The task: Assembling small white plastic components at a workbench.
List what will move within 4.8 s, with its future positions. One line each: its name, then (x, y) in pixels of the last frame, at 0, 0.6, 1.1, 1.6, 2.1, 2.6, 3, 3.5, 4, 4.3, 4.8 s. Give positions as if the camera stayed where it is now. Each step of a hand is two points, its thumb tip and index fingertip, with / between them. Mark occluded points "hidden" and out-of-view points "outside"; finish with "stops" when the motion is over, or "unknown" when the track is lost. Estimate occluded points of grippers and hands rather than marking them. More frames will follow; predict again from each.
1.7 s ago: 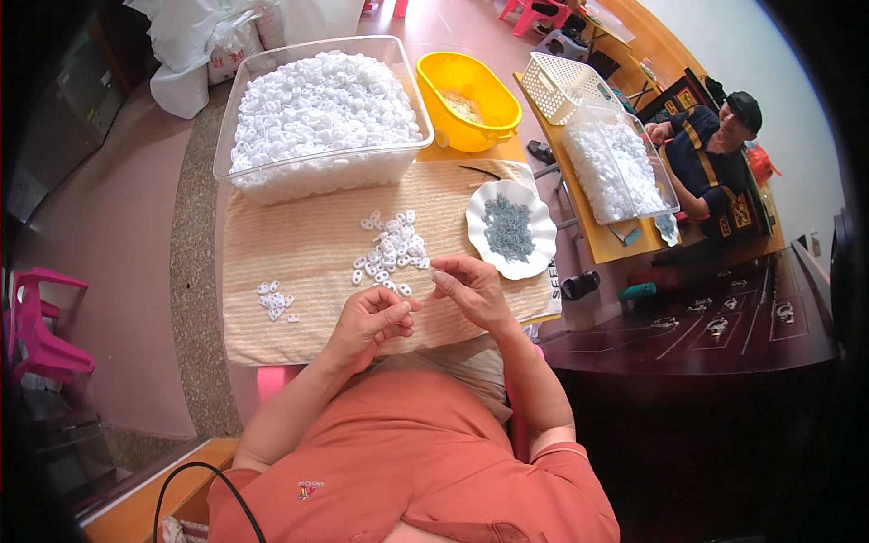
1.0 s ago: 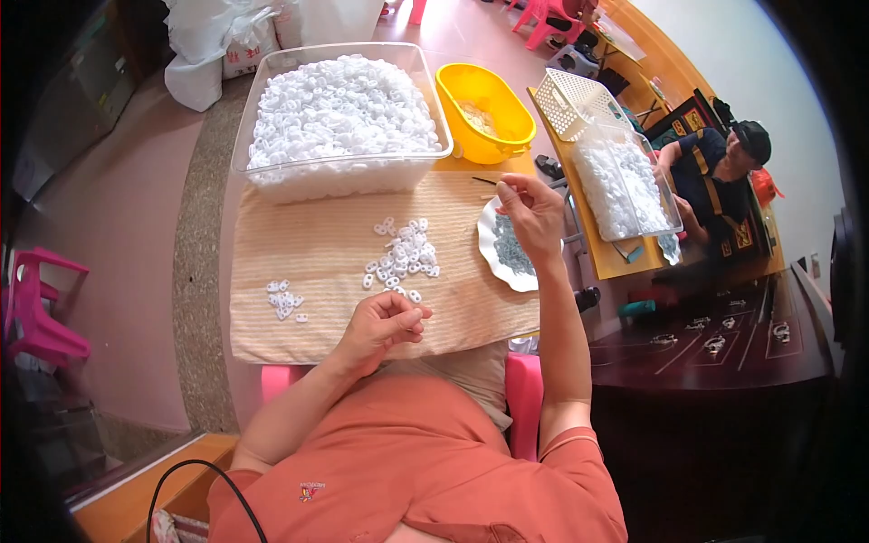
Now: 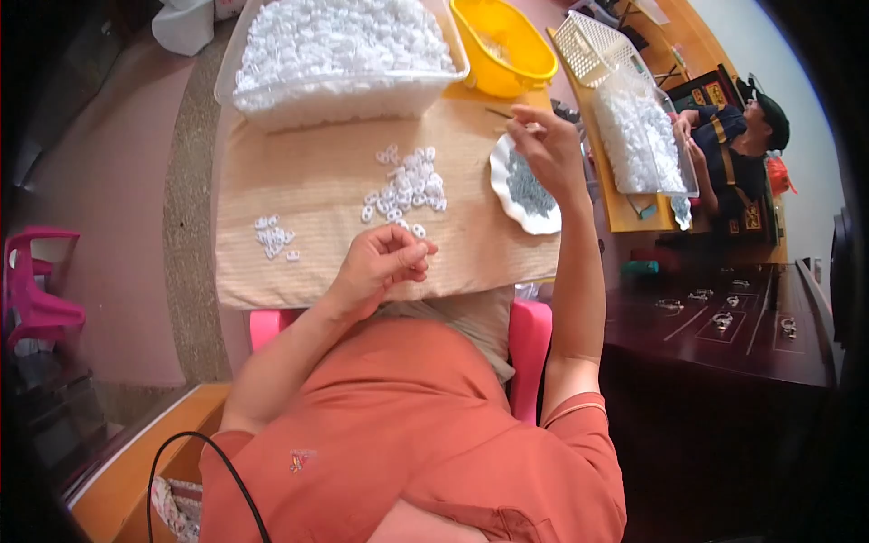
white plastic base piece: hidden hidden hidden hidden hidden (328, 217) (376, 225) (433, 236) (451, 247) stops
left hand: (418, 247)/(417, 250) (417, 244)/(418, 246) (405, 232)/(398, 230) (317, 227)/(312, 217) (293, 239)/(289, 233) (325, 225)/(321, 223) (422, 231)/(421, 227) (437, 242)/(439, 230) (446, 252)/(451, 241) (448, 254)/(449, 244) (449, 257)/(451, 248)
right hand: (512, 127)/(515, 114) (471, 230)/(469, 221) (473, 233)/(473, 227) (485, 236)/(477, 228) (480, 236)/(479, 236) (479, 235)/(476, 234) (474, 236)/(472, 233) (477, 234)/(474, 232) (463, 245)/(457, 244) (459, 250)/(455, 247) (458, 253)/(455, 252)

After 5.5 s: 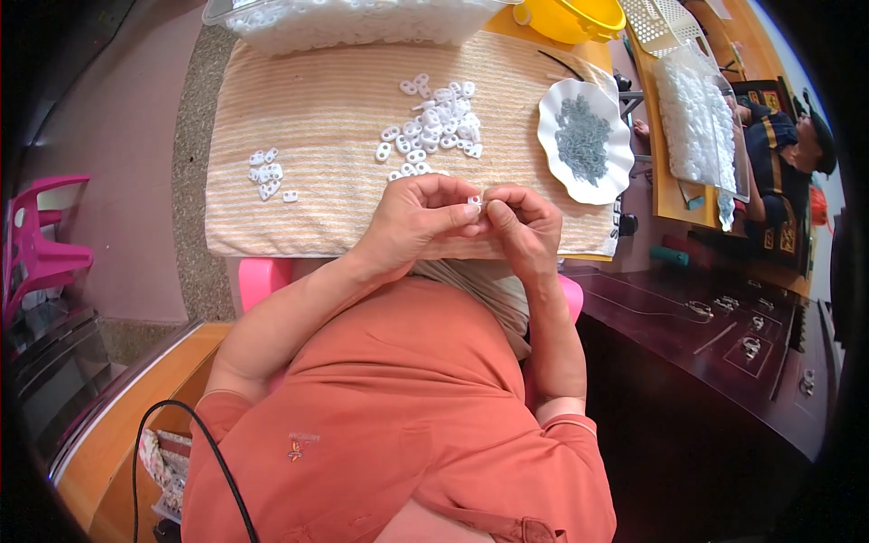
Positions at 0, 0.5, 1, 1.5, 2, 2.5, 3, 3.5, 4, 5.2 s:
white plastic base piece: (474, 202) (475, 204) (474, 206) (475, 205) (475, 208) (476, 214) (414, 133) (424, 145) (433, 156) (445, 174)
white oval two-hole plastic cover: (445, 178) (445, 178) (445, 178) (445, 178) (445, 178) (445, 178) (445, 178) hidden hidden (488, 176)
left hand: (473, 208)/(477, 197) (470, 208)/(478, 197) (471, 212)/(477, 201) (472, 212)/(477, 201) (472, 213)/(478, 202) (474, 217)/(480, 205) (408, 145)/(411, 129) (416, 151)/(419, 135) (428, 162)/(431, 148) (442, 179)/(446, 167)
right hand: (492, 206)/(488, 198) (489, 206)/(487, 200) (486, 207)/(484, 204) (486, 206)/(482, 208) (488, 208)/(483, 209) (492, 211)/(491, 208) (482, 194)/(480, 191) (449, 190)/(455, 180) (471, 184)/(469, 164) (488, 181)/(484, 169)

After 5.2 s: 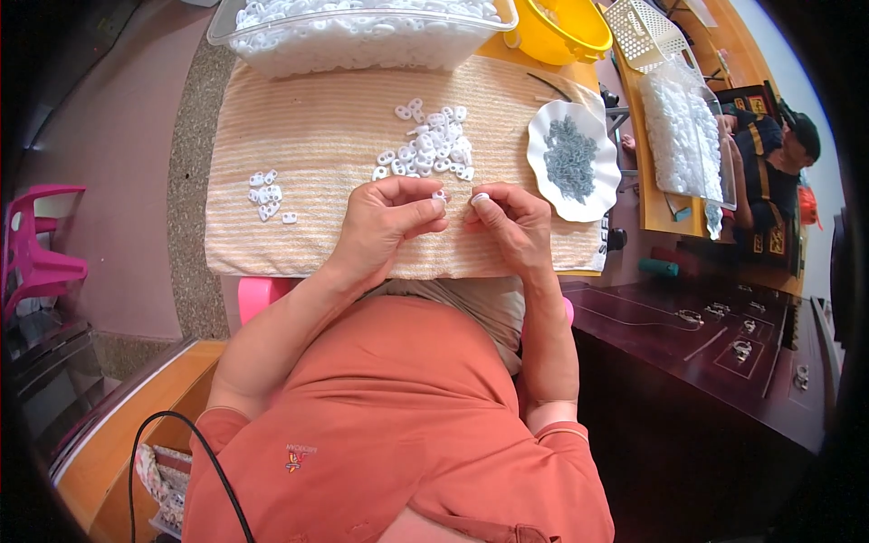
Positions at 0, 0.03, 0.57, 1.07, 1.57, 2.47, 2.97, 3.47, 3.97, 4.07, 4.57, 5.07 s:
white plastic base piece: (439, 197) (439, 197) (442, 202) (444, 206) (446, 207) (448, 209) (454, 210) (458, 214) (461, 217) stops
white oval two-hole plastic cover: (479, 198) (479, 198) (475, 199) (467, 205) (466, 205) (461, 208) (460, 210) (463, 213) (465, 217) stops
right hand: (479, 203)/(475, 191) (479, 203)/(475, 191) (474, 210)/(471, 185) (470, 216)/(465, 191) (470, 217)/(464, 192) (466, 219)/(460, 195) (464, 221)/(459, 197) (466, 224)/(462, 198) (468, 226)/(462, 202) stops

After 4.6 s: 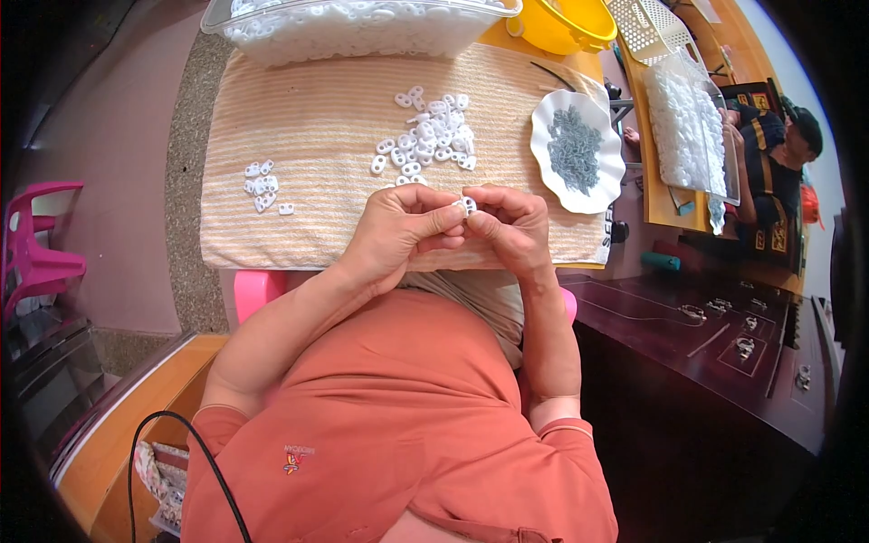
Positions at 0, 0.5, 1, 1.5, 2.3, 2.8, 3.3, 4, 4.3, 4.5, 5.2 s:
left hand: (454, 209)/(458, 205) (457, 213)/(460, 208) (461, 218)/(456, 215) (464, 222)/(455, 225) (454, 199)/(453, 205) (464, 216)/(466, 222) (465, 220)/(463, 223) (485, 247)/(481, 250) (491, 299)/(487, 297) (491, 306)/(486, 302) (504, 345)/(472, 321)
right hand: (472, 219)/(465, 193) (472, 221)/(466, 198) (473, 227)/(464, 201) (474, 232)/(464, 216) (478, 210)/(477, 197) (615, 115)/(616, 100) (651, 39)/(658, 30) (495, 135)/(497, 115) (457, 185)/(454, 168) (444, 189)/(444, 172) (354, 204)/(346, 191)

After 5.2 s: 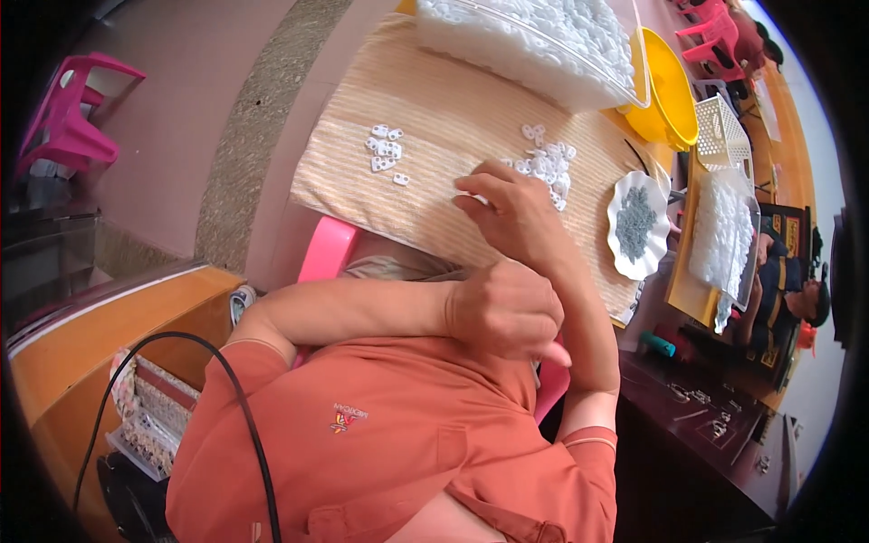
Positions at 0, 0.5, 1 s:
white plastic base piece: (401, 179) (479, 200) (560, 227)
left hand: (558, 356)/(540, 329) (566, 346)/(541, 325) (552, 229)/(545, 210)
right hand: (467, 201)/(464, 187) (418, 189)/(421, 186) (553, 234)/(558, 223)

